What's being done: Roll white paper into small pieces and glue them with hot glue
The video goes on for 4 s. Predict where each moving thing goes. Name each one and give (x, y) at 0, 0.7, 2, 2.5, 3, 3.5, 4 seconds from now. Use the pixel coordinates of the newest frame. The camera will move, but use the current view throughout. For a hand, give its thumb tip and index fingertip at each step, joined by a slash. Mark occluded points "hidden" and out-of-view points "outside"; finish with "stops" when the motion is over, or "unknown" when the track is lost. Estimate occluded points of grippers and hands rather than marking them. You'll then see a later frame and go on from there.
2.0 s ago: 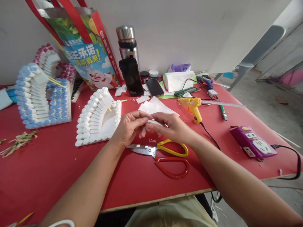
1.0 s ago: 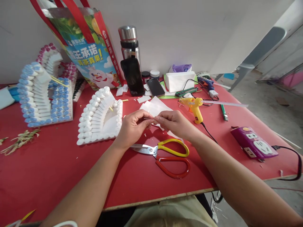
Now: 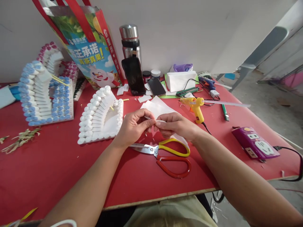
white tissue paper strip: (171, 133) (155, 120) (173, 139) (154, 120) (155, 121) (175, 143) (173, 135)
left hand: (158, 120)/(154, 123) (156, 118)/(154, 122) (155, 123)/(156, 126) (151, 115)/(153, 124) (153, 118)/(153, 125) stops
right hand: (156, 124)/(158, 130) (154, 121)/(156, 130) (159, 123)/(166, 127) (158, 120)/(164, 127) (158, 122)/(161, 128) (156, 121)/(163, 129) (156, 116)/(160, 124)

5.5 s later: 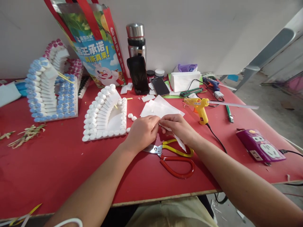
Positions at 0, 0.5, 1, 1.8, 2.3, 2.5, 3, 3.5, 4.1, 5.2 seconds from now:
left hand: (158, 124)/(161, 127) (159, 124)/(163, 124) (160, 124)/(163, 125) (162, 121)/(160, 129) (162, 119)/(166, 121) (162, 118)/(164, 123) (158, 118)/(160, 123) (159, 118)/(164, 116) (160, 120)/(164, 114) (161, 117)/(164, 117)
right hand: (159, 122)/(164, 130) (162, 121)/(167, 127) (162, 121)/(169, 128) (160, 121)/(164, 129) (160, 118)/(162, 125) (159, 117)/(162, 123) (158, 119)/(160, 122) (160, 119)/(160, 120) (161, 117)/(165, 118) (159, 118)/(165, 120)

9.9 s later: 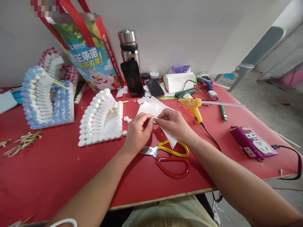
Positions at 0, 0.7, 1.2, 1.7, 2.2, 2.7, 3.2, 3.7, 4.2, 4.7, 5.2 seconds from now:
left hand: (154, 119)/(156, 120) (153, 122)/(158, 116) (153, 121)/(161, 115) (154, 122)/(162, 117) (156, 120)/(159, 121) (155, 119)/(158, 121) (154, 119)/(156, 121) (153, 120)/(153, 124) stops

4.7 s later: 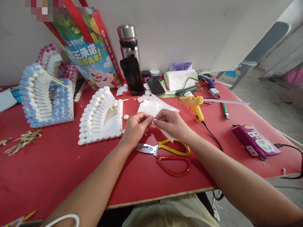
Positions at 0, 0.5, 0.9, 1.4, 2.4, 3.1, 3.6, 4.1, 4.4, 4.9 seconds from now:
white tissue paper strip: (167, 134) (165, 136) (164, 137) (163, 138) (164, 140) (163, 143) (163, 143) (165, 133) stops
right hand: (154, 122)/(158, 123) (155, 122)/(158, 124) (154, 123)/(158, 126) (155, 124)/(160, 127) (155, 125)/(161, 127) (157, 127)/(160, 129) (156, 127)/(159, 130) (155, 120)/(157, 123) (153, 119)/(156, 122) (152, 119)/(157, 122)

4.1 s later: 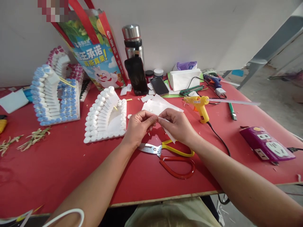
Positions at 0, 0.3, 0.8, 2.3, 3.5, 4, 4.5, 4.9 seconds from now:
left hand: (159, 116)/(156, 120) (158, 115)/(156, 119) (158, 114)/(158, 117) (155, 118)/(160, 112) (159, 117)/(164, 116) (160, 118)/(164, 117) (161, 118)/(165, 117) (159, 116)/(163, 116)

